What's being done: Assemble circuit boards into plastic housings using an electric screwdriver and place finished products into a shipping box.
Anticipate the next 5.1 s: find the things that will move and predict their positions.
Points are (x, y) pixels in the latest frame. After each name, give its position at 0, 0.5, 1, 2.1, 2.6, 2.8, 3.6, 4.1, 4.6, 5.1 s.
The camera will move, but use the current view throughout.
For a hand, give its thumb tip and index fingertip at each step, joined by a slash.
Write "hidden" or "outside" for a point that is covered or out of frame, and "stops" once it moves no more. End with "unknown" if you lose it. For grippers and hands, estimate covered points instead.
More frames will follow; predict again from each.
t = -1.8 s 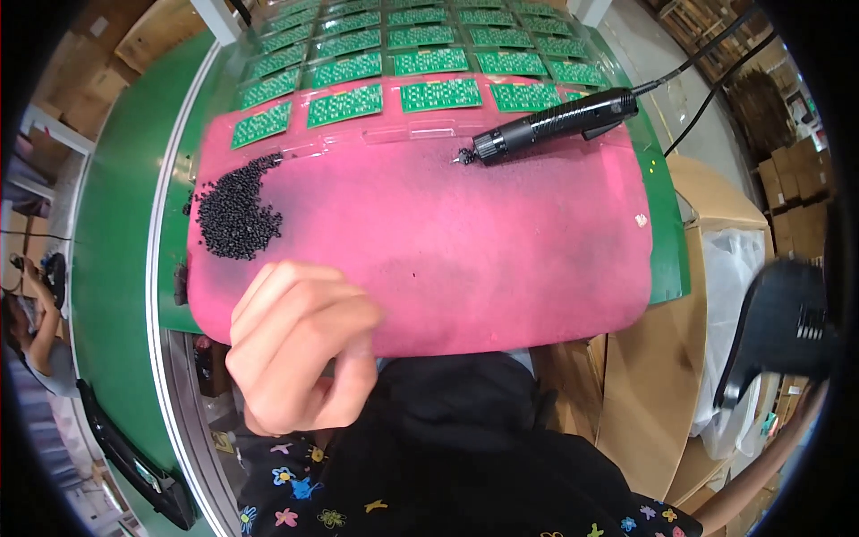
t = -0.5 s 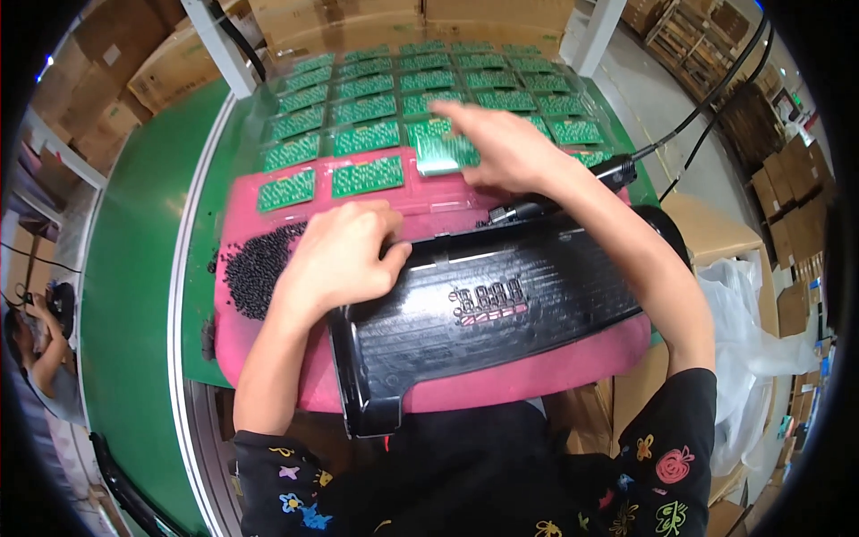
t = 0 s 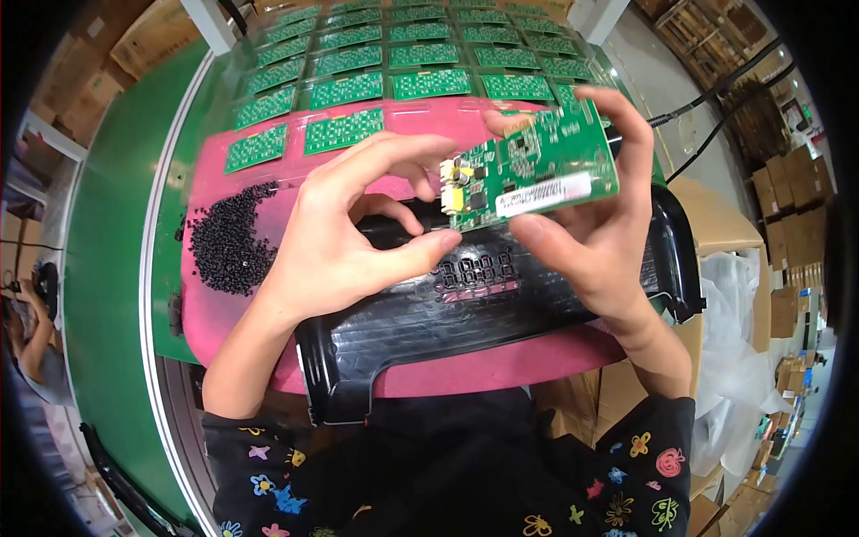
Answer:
green circuit board: (530, 168) (478, 276) stops
black electric screwdriver: (611, 137) (611, 137) (611, 137) (562, 144) (527, 106) (522, 105) (607, 177) (638, 246) (630, 251) (628, 263)
small black screws: hidden hidden hidden hidden hidden hidden (373, 192) (455, 255) (462, 260) (460, 272)
left hand: (447, 238)/(452, 148) (420, 314)/(426, 253) (415, 313)/(422, 256) (249, 191)/(257, 184) (243, 197)/(249, 186) (275, 203)/(263, 186) (359, 205)/(362, 186) (441, 266)/(450, 251) (445, 267)/(457, 251) (453, 286)/(467, 268)
right hand: (519, 223)/(569, 77) (538, 299)/(528, 241) (533, 298)/(523, 242) (620, 139)/(643, 99) (535, 109)/(554, 52) (523, 123)/(537, 66) (683, 161)/(639, 93) (753, 284)/(737, 203) (737, 317)/(735, 225) (712, 344)/(730, 243)

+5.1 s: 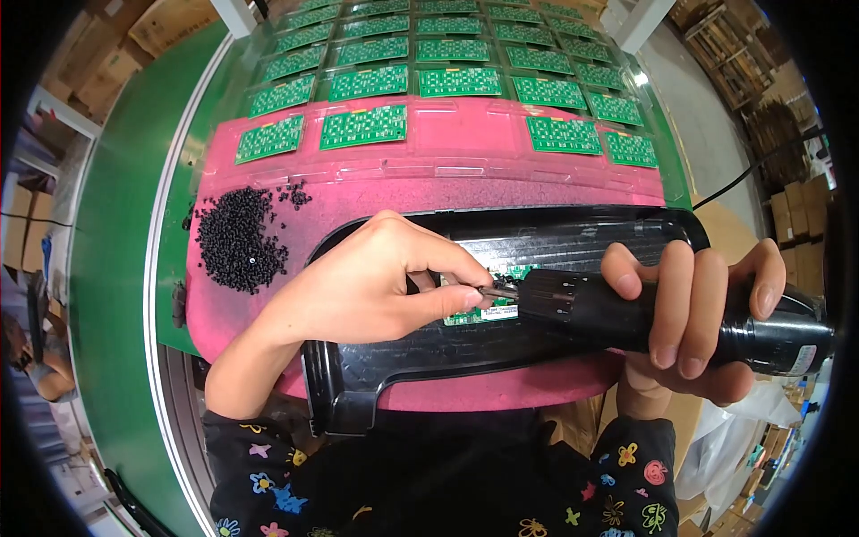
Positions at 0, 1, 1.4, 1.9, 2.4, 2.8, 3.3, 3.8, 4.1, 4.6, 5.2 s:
black electric screwdriver: (664, 317) (683, 268) (677, 249) (666, 199) (666, 338) (656, 336) (602, 251) (556, 193) (563, 184) (640, 285) (621, 293)
left hand: (471, 303)/(486, 285) (450, 304)/(452, 288) (433, 316)/(447, 301) (439, 317)/(444, 301) (468, 314)/(473, 294) (467, 304)/(474, 306) (419, 255)/(416, 249) (411, 259)/(409, 246) (418, 266)/(416, 249) (463, 292)/(458, 278) (443, 245)/(451, 238)
right hand: (728, 407)/(764, 303) (749, 279)/(699, 212) (701, 251)/(662, 197) (627, 188)/(603, 169) unknown

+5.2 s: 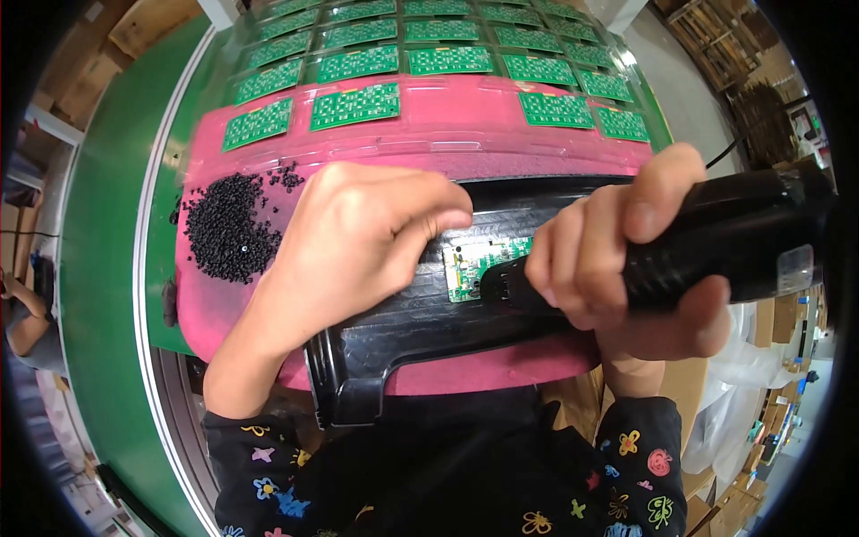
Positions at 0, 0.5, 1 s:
black electric screwdriver: (658, 252) (620, 317) (667, 297)
left hand: (449, 220)/(456, 213) (453, 234)/(454, 222) (460, 280)/(459, 261)
right hand: (758, 303)/(654, 193) (556, 430)/(536, 287) (753, 389)/(698, 248)

